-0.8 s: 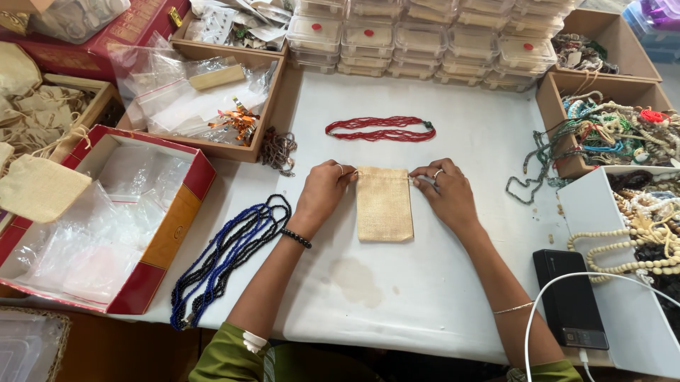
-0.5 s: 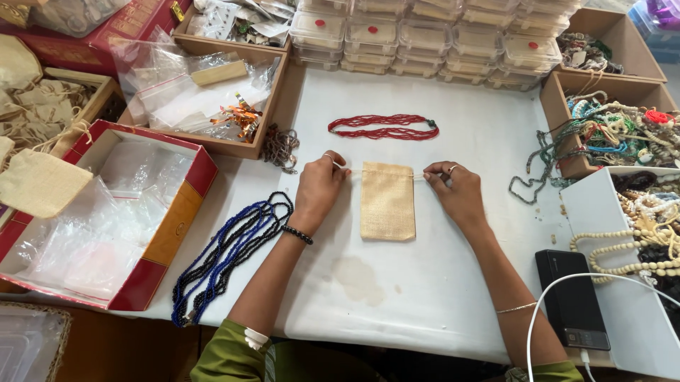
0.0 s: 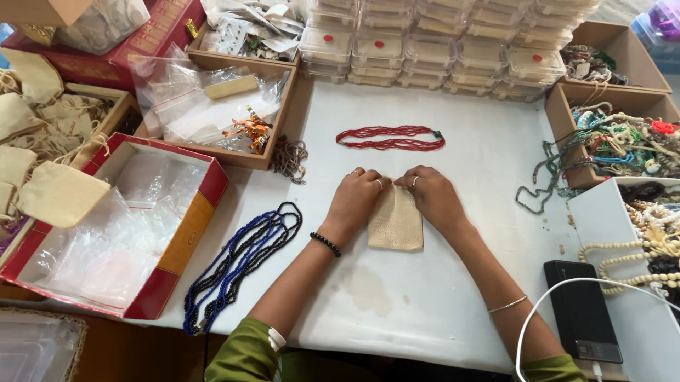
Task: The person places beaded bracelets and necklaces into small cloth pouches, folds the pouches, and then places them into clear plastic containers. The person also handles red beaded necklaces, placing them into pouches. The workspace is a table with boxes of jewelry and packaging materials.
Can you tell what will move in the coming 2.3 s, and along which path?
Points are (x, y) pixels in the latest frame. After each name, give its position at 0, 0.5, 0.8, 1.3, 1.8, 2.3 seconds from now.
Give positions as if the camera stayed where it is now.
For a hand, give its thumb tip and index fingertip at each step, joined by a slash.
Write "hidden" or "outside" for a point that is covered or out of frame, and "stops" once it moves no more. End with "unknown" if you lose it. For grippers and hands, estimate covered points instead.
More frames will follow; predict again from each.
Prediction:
left hand: (380, 189)/(387, 183) (381, 185)/(377, 184) (379, 186)/(383, 180) (382, 186)/(379, 176) (382, 190)/(384, 180) (379, 197)/(379, 195)

